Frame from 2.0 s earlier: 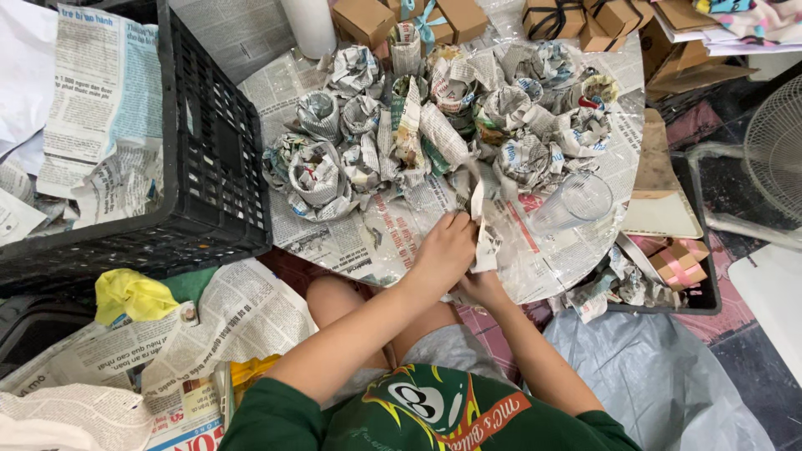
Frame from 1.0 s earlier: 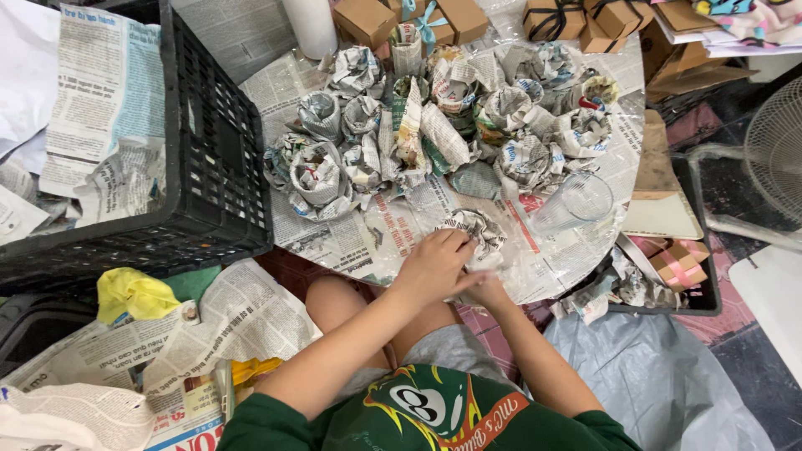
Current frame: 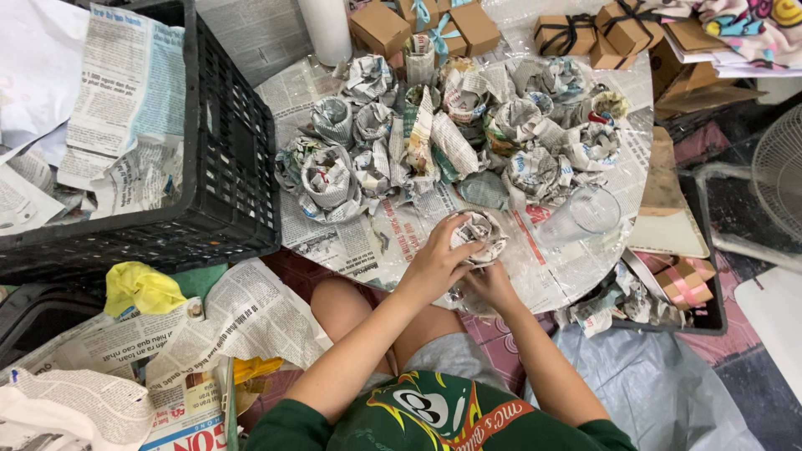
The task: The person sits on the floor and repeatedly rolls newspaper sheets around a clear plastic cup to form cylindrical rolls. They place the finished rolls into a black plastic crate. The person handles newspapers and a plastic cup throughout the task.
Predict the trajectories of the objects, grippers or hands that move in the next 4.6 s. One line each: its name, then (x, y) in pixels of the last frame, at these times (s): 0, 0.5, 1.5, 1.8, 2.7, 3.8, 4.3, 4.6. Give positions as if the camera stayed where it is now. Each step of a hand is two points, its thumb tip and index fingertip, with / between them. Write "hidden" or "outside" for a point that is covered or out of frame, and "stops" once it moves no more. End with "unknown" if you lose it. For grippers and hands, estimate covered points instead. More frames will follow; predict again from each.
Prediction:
newspaper-wrapped cup: (476, 247) (453, 189) (275, 89) (277, 56) (323, 74) (320, 75) (306, 60) (306, 60)
left hand: (471, 270)/(482, 246) (382, 223)/(368, 193) (247, 122)/(224, 114) (253, 79)/(223, 67) (318, 83)/(318, 54) (324, 103)/(289, 65) (407, 194)/(394, 161) (477, 250)/(481, 230)
right hand: (464, 272)/(464, 256) (428, 234)/(433, 210) (321, 74)/(319, 36) (314, 12)/outside (336, 85)/(332, 57) (342, 91)/(325, 49) (427, 213)/(429, 179) (567, 238)/(591, 220)

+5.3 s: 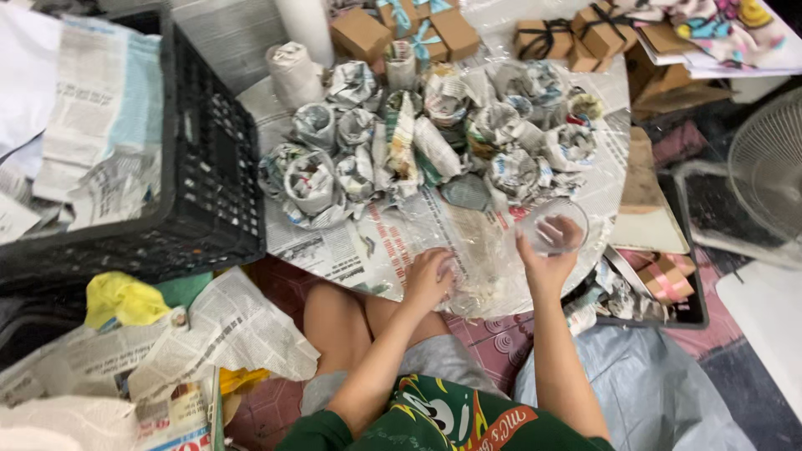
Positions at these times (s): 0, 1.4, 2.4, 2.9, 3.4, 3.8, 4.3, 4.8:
tall clear ribbed cup: (553, 231) (472, 199) (460, 205) stops
torn newspaper sheet: (226, 336) (226, 336) (234, 332) (148, 414) (302, 258) (345, 235) (336, 224) (361, 255)
left hand: (450, 272)/(450, 255) (448, 221)/(445, 202) (212, 336)/(174, 333) (228, 309)/(212, 305) (254, 287)/(147, 257) (268, 256)/(244, 235) (187, 249)/(181, 237) (243, 243)/(257, 231)
right hand: (516, 233)/(555, 216) (460, 232)/(484, 210) (244, 326)/(270, 290) (245, 356)/(238, 297) (386, 195)/(385, 172) (438, 191)/(450, 161) (485, 200)/(489, 168) (435, 219)/(395, 201)

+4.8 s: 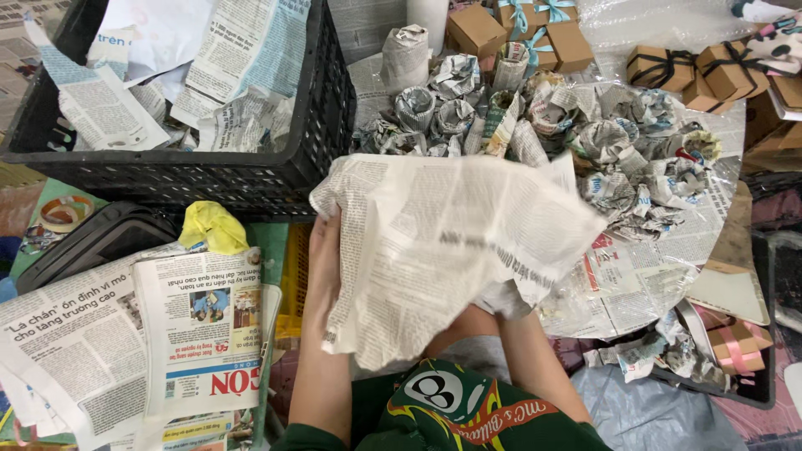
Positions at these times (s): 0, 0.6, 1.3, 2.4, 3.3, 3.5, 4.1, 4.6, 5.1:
tall clear ribbed cup: (546, 218) (546, 218) hidden (520, 233) (534, 222) (536, 228) stops
torn newspaper sheet: (445, 244) (494, 198) (566, 243) (528, 217) (548, 214) (543, 219) (550, 227) stops
left hand: (335, 207)/(345, 199) (446, 252)/(427, 222) (539, 278)/(511, 216) (522, 232)/(516, 194) (533, 249)/(521, 232) (533, 249)/(529, 216) (526, 262)/(537, 214) (516, 256)/(541, 211) (510, 258)/(536, 211)
right hand: (527, 226)/(484, 200) (469, 246)/(482, 217) (559, 238)/(634, 215) (543, 243)/(545, 217) (564, 244)/(554, 223) (551, 242)/(544, 231) (566, 249)/(561, 226) (543, 258)/(537, 243) (546, 249)/(548, 242)

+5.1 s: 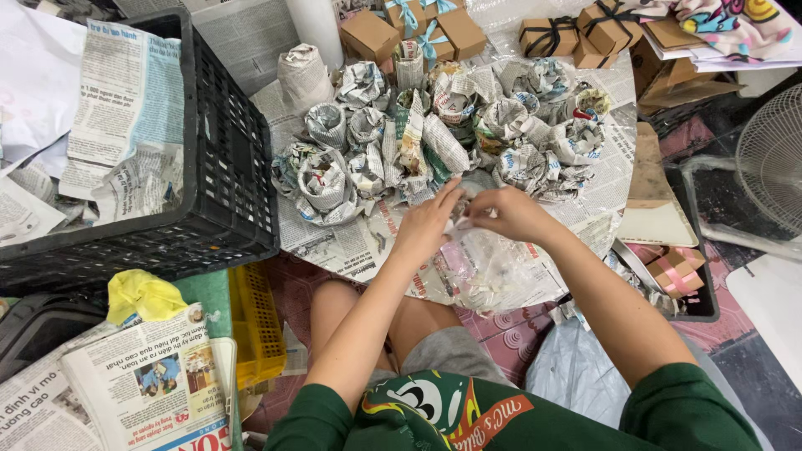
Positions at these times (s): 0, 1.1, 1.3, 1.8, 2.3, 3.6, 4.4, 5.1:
tall clear ribbed cup: (466, 208) (475, 199) (482, 198) (474, 197) stops
newspaper sheet with blue panel: (125, 103) (125, 103) (125, 103) (125, 103) (125, 103) (149, 126) (173, 100) (382, 276)
crumpled newspaper scrap: (138, 184) (138, 184) (138, 184) (138, 184) (185, 154) (30, 142) stops
left hand: (446, 238)/(456, 188) (435, 242)/(411, 194) (367, 250)/(347, 220) (139, 208)/(109, 197) (147, 147)/(134, 131) (135, 181)/(97, 187) (139, 227)/(93, 205) (329, 284)/(332, 277)
right hand: (473, 222)/(474, 215) (469, 221)/(494, 168) (472, 218)/(502, 169) (433, 186)/(470, 153) (213, 164)/(195, 124) (224, 175)/(176, 125) (294, 135)/(289, 116) (441, 254)/(458, 235)

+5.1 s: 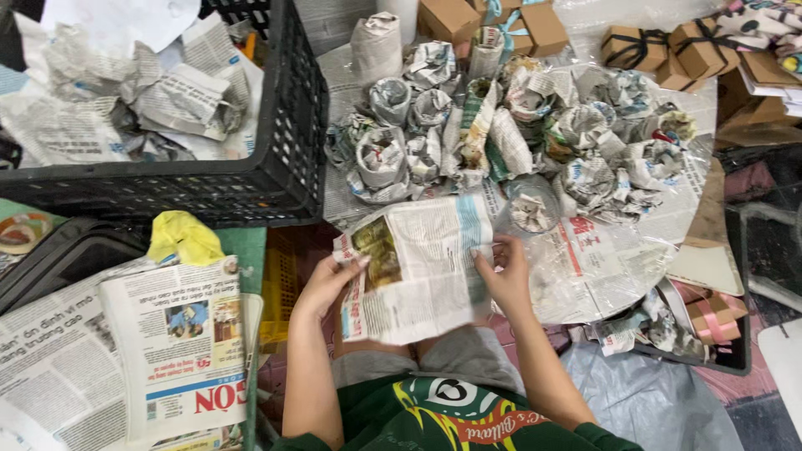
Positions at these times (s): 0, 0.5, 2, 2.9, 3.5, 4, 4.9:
tall clear ribbed cup: (528, 209) (528, 213) (491, 234) (566, 236) (564, 253) (553, 236) (495, 251)
torn newspaper sheet: (530, 212) (528, 213) (490, 232) (567, 229) (566, 247) (555, 232) (483, 249)
newspaper sheet with blue panel: (416, 267) (423, 262) (448, 268) (469, 230) (550, 215) (498, 251) (496, 243)
left hand: (360, 265)/(363, 258) (369, 271)/(364, 262) (427, 295)/(416, 276) (456, 226)/(456, 218) (516, 229)/(531, 232) (461, 226)/(456, 225) (437, 264)/(429, 261)
right hand: (477, 255)/(497, 239) (499, 230)/(534, 210) (481, 257)/(495, 223) (558, 267)/(561, 226) (561, 293)/(573, 237) (548, 269)/(555, 229) (482, 274)/(490, 233)

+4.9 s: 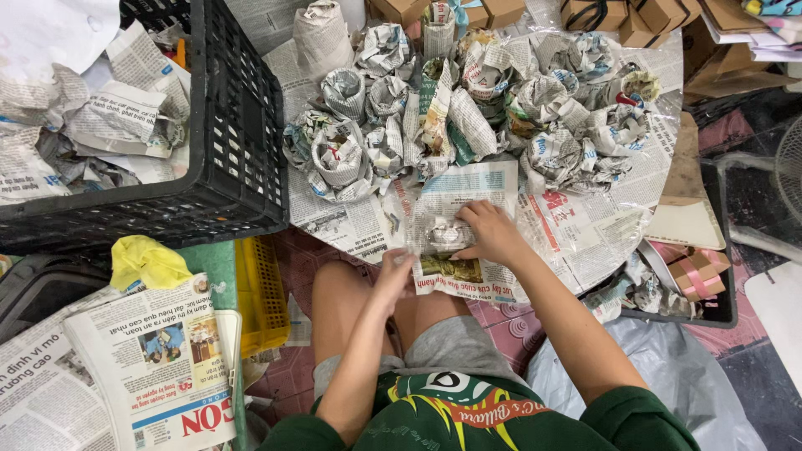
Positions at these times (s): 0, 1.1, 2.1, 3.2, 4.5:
tall clear ribbed cup: (464, 234) (472, 262) (458, 247) (451, 233) (446, 234)
newspaper sheet with blue panel: (466, 225) (468, 217) (462, 213) (445, 215) (439, 217)
left hand: (412, 253)/(404, 250) (461, 274)/(459, 262) (466, 234)/(462, 222) (453, 255)/(440, 218) (449, 254)/(430, 222)
right hand: (456, 259)/(459, 216) (483, 293)/(483, 255) (459, 268)/(470, 221) (465, 257)/(456, 213) (466, 257)/(452, 212)

